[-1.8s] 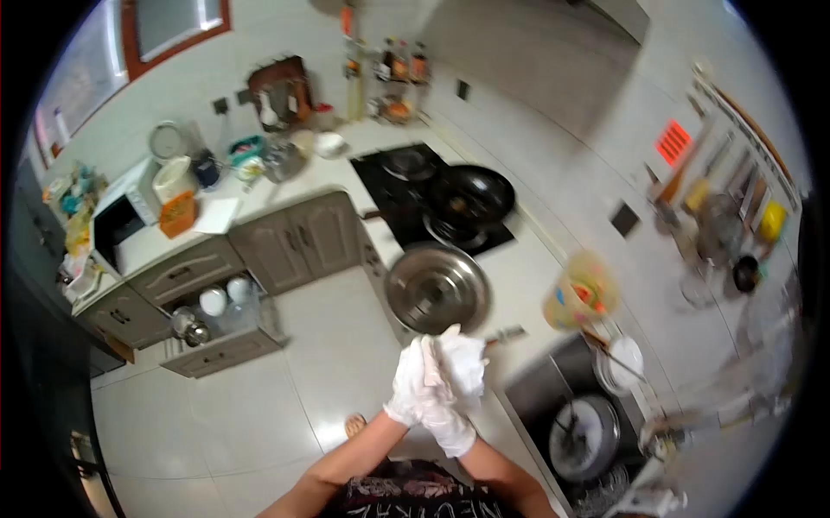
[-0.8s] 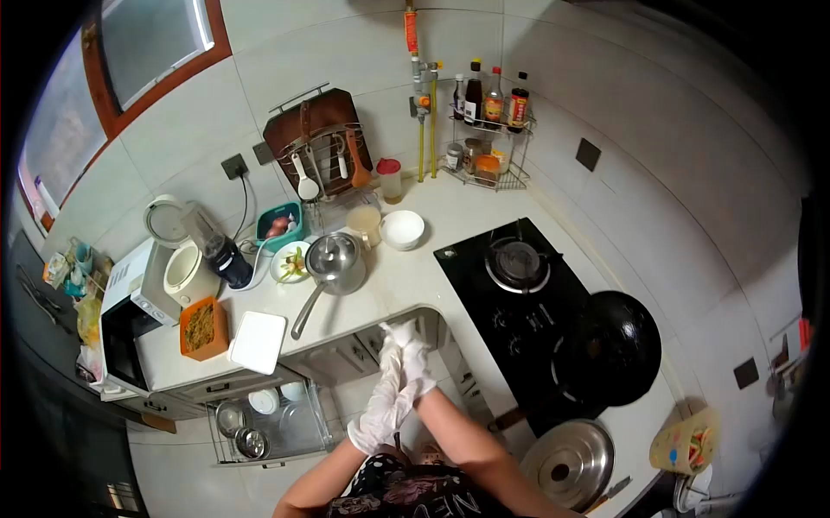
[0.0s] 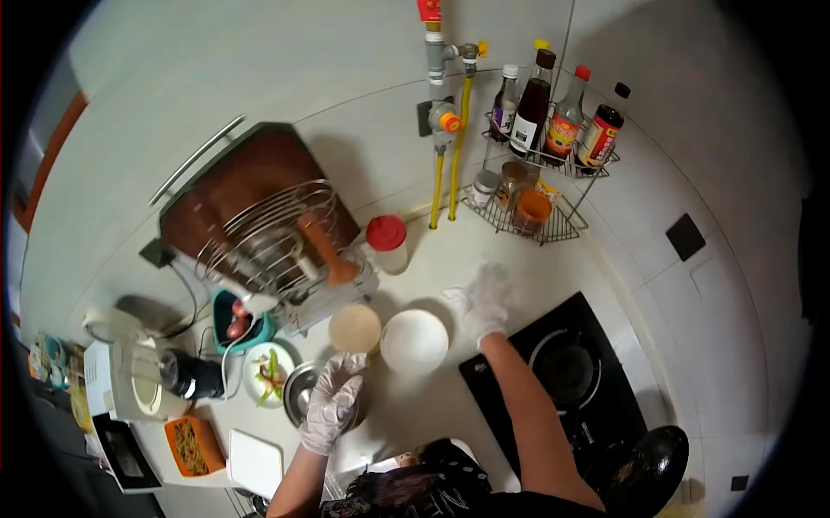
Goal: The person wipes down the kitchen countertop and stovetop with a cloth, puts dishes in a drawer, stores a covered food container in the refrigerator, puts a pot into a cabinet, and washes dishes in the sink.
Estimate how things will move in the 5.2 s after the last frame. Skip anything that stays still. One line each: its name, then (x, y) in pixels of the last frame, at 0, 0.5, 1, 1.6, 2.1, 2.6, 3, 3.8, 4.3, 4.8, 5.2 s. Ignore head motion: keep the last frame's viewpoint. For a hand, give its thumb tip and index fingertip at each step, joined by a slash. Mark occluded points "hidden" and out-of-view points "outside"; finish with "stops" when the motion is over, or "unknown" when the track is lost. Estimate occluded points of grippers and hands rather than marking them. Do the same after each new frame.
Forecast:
white cleaning cloth: (477, 293) (471, 226) (467, 220) (374, 249) (421, 231) (375, 232) (400, 260) (376, 242) (414, 224) (455, 225) (452, 221)
oil jug with red lid: (388, 243) (386, 243) (398, 245) (384, 310) (386, 299) (382, 314) (371, 323) (370, 316) (368, 318) (397, 243) (396, 224)
left hand: (356, 384)/(349, 356) (405, 266)/(369, 249) (408, 245)/(393, 236) (382, 323)/(381, 314) (377, 310)/(384, 306) (379, 322)/(384, 317) (366, 327)/(370, 320) (358, 323)/(362, 316) (379, 336)/(371, 314) (390, 237)/(397, 238) (403, 224)/(397, 219)
right hand: (466, 296)/(483, 271) (457, 237)/(460, 220) (448, 239)/(453, 220) (367, 255)/(359, 243) (406, 238)/(404, 227) (368, 235)/(365, 228) (408, 269)/(401, 260) (372, 258)/(367, 252) (399, 224)/(412, 219) (441, 239)/(447, 220) (442, 230)/(441, 215)

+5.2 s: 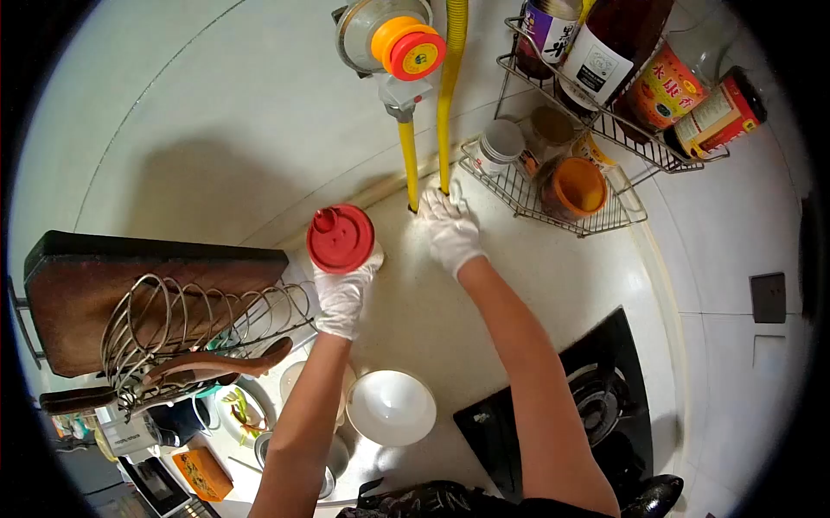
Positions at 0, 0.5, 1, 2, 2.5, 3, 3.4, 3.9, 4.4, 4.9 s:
white cleaning cloth: (444, 207) (482, 233) (463, 293) (444, 386) (444, 386) (444, 386) (444, 386) hidden hidden hidden
white ceramic bowl: (392, 407) (392, 407) (390, 409) (387, 486) (387, 486) (394, 481) outside outside hidden outside
beige plastic cup: (298, 385) (298, 385) (298, 385) (321, 393) (425, 255) (420, 238) stops
left hand: (352, 246)/(345, 230) (374, 395)/(342, 350) (386, 444)/(381, 426) (355, 506)/(361, 494) outside/(300, 516) outside outside outside unknown
right hand: (428, 223)/(426, 196) (457, 252)/(462, 225) (447, 319)/(449, 285) (337, 425)/(336, 428) (429, 308)/(424, 301) (416, 486)/(423, 469) outside outside outside outside

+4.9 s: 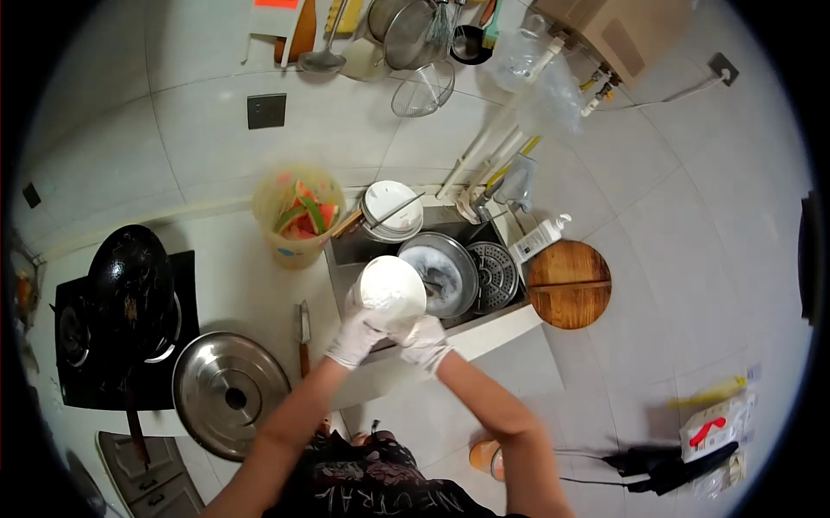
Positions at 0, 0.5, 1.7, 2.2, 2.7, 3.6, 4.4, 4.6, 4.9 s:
white ceramic bowl: (390, 293) (413, 272) (434, 236) (445, 252) (360, 460) outside outside stops
left hand: (369, 313)/(379, 305) (402, 291)/(385, 273) (393, 291)/(382, 277) (410, 333)/(399, 303) outside outside outside outside outside
right hand: (393, 338)/(383, 321) (413, 306)/(407, 304) (439, 243)/(443, 217) (444, 264)/(436, 243) (377, 442)/(370, 440) outside outside outside outside

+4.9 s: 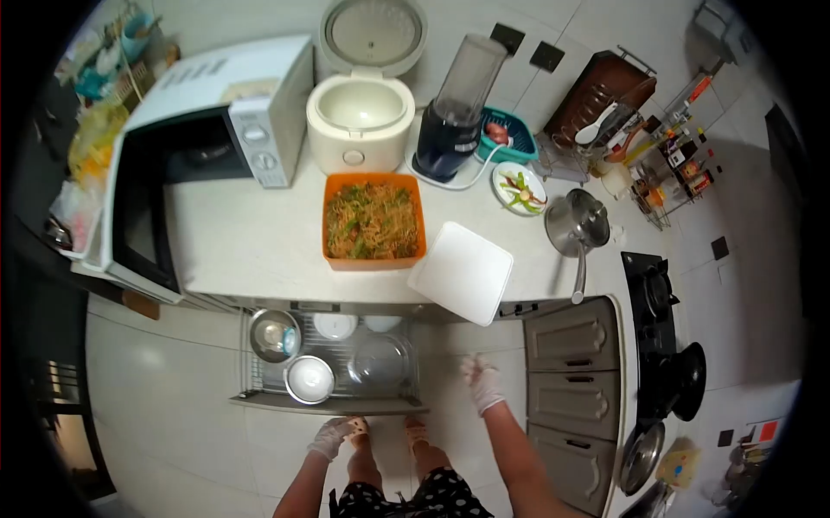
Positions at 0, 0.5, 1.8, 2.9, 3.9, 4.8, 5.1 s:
grey dish drawer with wire rack: (332, 364) (338, 365) (304, 336) hidden hidden hidden hidden
white square lid: (463, 272) (467, 273) (363, 207) (372, 232) (372, 223) (374, 218) (353, 251)
orange square food container: (373, 221) (373, 221) (414, 192) (373, 234) (373, 229) (376, 227) (357, 261)
left hand: (348, 437)/(352, 422) (368, 409)/(366, 402) (300, 226)/(315, 234) (331, 184)/(324, 186) (326, 196)/(324, 200) (327, 219)/(321, 222) (329, 274)/(301, 283)
right hand: (477, 356)/(469, 353) (495, 314)/(494, 314) (345, 240)/(349, 235) (414, 183)/(417, 181) (419, 190)/(431, 194) (411, 211)/(415, 221) (396, 275)/(395, 281)

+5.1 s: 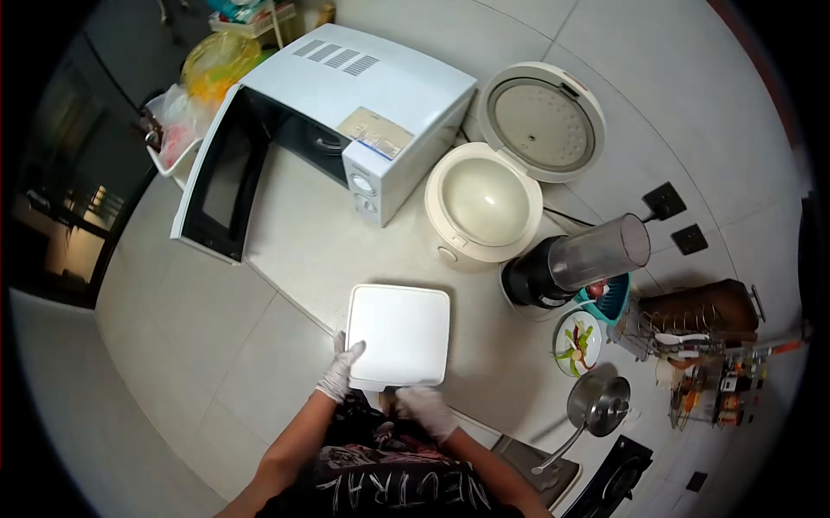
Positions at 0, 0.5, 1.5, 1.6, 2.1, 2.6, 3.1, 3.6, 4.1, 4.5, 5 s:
white square lid: (398, 335) (341, 361) (60, 311) (55, 302) (47, 274) (46, 212) (54, 188) (58, 170) (56, 154) (64, 143) (77, 128)
orange square food container: (398, 341) (345, 364) hidden hidden hidden hidden hidden hidden hidden hidden hidden
grey refrigerator door: hidden hidden (98, 80) (98, 80) (98, 80) (114, 47) (123, 36) (69, 81) (66, 107) (69, 117) (71, 119)
left hand: (365, 348)/(344, 326) (317, 393)/(326, 378) (56, 335)/(65, 322) (52, 330)/(62, 321) (44, 294)/(48, 291) (42, 226)/(44, 225) (46, 205)/(51, 202) (48, 181)/(55, 180) (49, 159)/(57, 153) (56, 148)/(65, 143) (70, 130)/(80, 126)
right hand: (414, 384)/(412, 384) (372, 352)/(370, 329) (54, 283)/(61, 269) (49, 270)/(55, 262) (75, 176)/(79, 173) (99, 111)/(102, 106) (109, 98)/(112, 97) (73, 153)/(75, 150) (71, 177)/(77, 172) (76, 198)/(82, 201) (92, 133)/(97, 133)

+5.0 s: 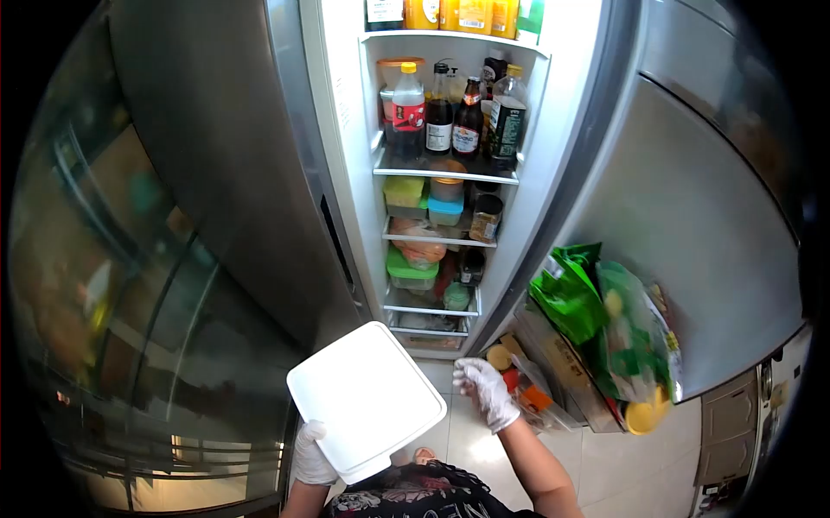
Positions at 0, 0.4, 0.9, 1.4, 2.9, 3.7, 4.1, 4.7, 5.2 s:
white square lid: (367, 400) (360, 366) (364, 359) (375, 358) (389, 352) (389, 346) (392, 337) (429, 261) (437, 189)
round tub with orange lid: (447, 183) (447, 183) (443, 179) (436, 187) (445, 266) (457, 221) (451, 213) (451, 213) hidden
left hand: (325, 427)/(342, 395) (320, 385)/(341, 375) (332, 373)/(344, 367) (341, 373)/(352, 370) (359, 362)/(369, 366) (361, 355)/(372, 358) (366, 346)/(371, 347) (403, 264)/(404, 264) (400, 221)/(397, 215)
right hand: (464, 368)/(460, 365) (456, 233)/(456, 235) (453, 173)/(454, 176) (461, 195)/(457, 195) (458, 285)/(459, 288) (479, 250)/(478, 251) (470, 259)/(471, 261) (465, 278)/(459, 283) (462, 200)/(455, 200)

